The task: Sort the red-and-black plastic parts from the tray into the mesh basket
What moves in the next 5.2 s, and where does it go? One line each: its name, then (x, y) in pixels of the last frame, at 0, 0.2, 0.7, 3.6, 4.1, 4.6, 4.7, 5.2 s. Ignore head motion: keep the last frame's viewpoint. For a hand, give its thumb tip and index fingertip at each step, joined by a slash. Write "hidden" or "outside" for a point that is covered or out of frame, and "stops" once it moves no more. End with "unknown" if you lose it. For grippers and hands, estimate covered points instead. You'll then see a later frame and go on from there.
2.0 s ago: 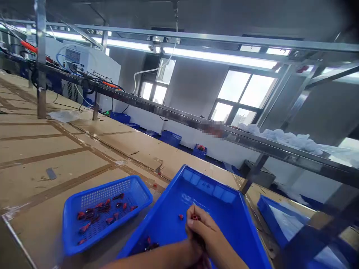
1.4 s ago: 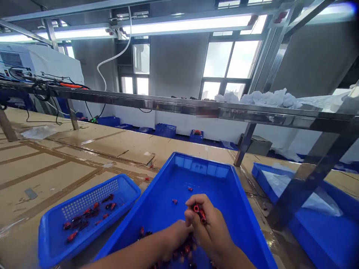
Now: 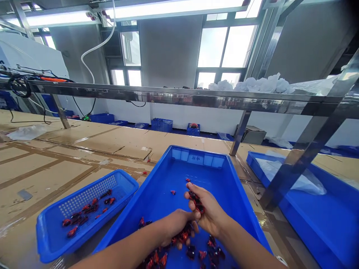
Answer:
handful of red-and-black plastic parts: (184, 235) (183, 237) (184, 238) hidden hidden (173, 205) (175, 203) (171, 200)
left hand: (198, 215)/(198, 231) (197, 217)/(198, 230) (201, 226)/(203, 239) unknown
right hand: (188, 183)/(188, 187) (189, 182)/(188, 186) (193, 181)/(188, 186) (102, 209)/(98, 198) unknown

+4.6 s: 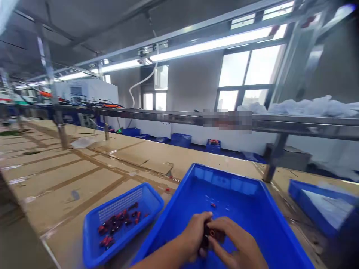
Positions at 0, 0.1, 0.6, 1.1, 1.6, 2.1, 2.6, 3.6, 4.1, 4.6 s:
handful of red-and-black plastic parts: (207, 235) (209, 232) (205, 228) (204, 225) (206, 231) (206, 231) (209, 230) (212, 231) (213, 233) (218, 232)
left hand: (216, 212)/(221, 234) (215, 210)/(217, 230) (209, 204)/(213, 220) (205, 203)/(209, 225) (209, 206)/(214, 226) (209, 203)/(214, 223) (210, 209)/(216, 224) (211, 204)/(220, 232) (211, 211)/(219, 238) (212, 218)/(219, 236)
right hand: (212, 244)/(207, 235) (221, 238)/(215, 225) (225, 224)/(219, 218) (208, 235)/(206, 234) (215, 239)/(212, 233) (226, 220)/(224, 227) (215, 239)/(211, 238) (215, 234)/(212, 223) (212, 245)/(214, 239) (215, 248)/(212, 237)

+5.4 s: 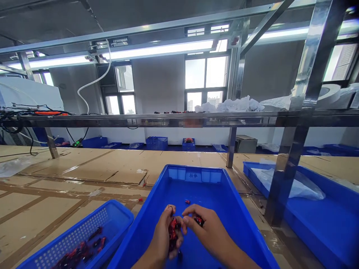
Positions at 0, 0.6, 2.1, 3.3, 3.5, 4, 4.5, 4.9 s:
handful of red-and-black plastic parts: (173, 232) (173, 236) outside (170, 223) (170, 227) (167, 225) (167, 222) (170, 226)
small bunch of red-and-black plastic parts: hidden hidden hidden hidden hidden (179, 234) (184, 222) (187, 223)
left hand: (173, 204)/(177, 213) (176, 217)/(177, 222) (49, 250)/(47, 262) (166, 202)/(174, 204) (167, 202)/(169, 204) (163, 204)/(166, 206) (165, 201)/(168, 205) (168, 206)/(175, 207)
right hand: (184, 217)/(183, 218) (184, 232)/(178, 231) (63, 234)/(76, 228) (178, 243)/(173, 231) (179, 241)/(175, 233) (183, 239)/(182, 233) (184, 227)/(188, 213) (183, 224)/(183, 220)

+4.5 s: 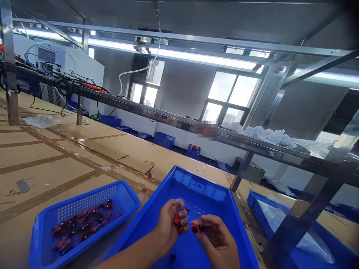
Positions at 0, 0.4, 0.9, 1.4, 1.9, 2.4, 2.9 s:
handful of red-and-black plastic parts: (178, 221) (178, 226) (186, 236) (186, 233) (188, 234) (177, 224) hidden
small bunch of red-and-black plastic parts: (198, 228) (200, 230) (202, 233) (204, 236) (215, 231) (207, 234) (204, 249)
left hand: (180, 201)/(181, 206) (179, 206)/(185, 209) (194, 229)/(197, 227) (194, 221)/(203, 223) (199, 220)/(205, 220) (180, 213)/(182, 216) (192, 208)/(193, 212)
right hand: (199, 232)/(203, 221) (193, 229)/(193, 225) (191, 227)/(195, 245) (201, 219)/(203, 238) (210, 216)/(211, 234) (195, 228)/(193, 233) (200, 217)/(193, 235)

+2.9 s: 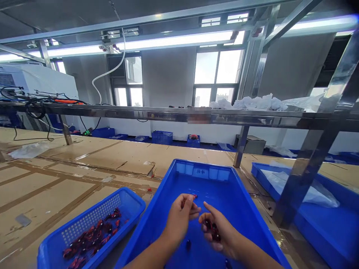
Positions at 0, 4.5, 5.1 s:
left hand: (193, 195)/(195, 199) (199, 212)/(211, 221) (195, 203)/(204, 219)
right hand: (204, 202)/(200, 220) (192, 224)/(189, 224) (203, 234)/(198, 216)

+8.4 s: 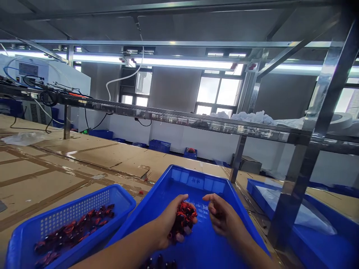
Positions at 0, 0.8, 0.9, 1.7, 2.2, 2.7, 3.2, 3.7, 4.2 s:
large handful of red-and-black plastic parts: (183, 220) (183, 221) (183, 222) (187, 234) (186, 230) (185, 229) (184, 227) (184, 230) (182, 226)
few red-and-black plastic parts: hidden (200, 208) (199, 209) (196, 215) (211, 207) (208, 207) (206, 206) (209, 222) hidden
left hand: (188, 194)/(193, 211) (186, 196)/(194, 211) (186, 196)/(195, 212) (195, 210)/(198, 228) (192, 205)/(200, 224) unknown
right hand: (209, 198)/(203, 199) (198, 213)/(197, 207) (200, 210)/(199, 207) (196, 212)/(195, 217) (210, 201)/(212, 212) (194, 220)/(191, 207) (206, 198)/(202, 207) (193, 223)/(193, 220) (191, 232)/(187, 223)

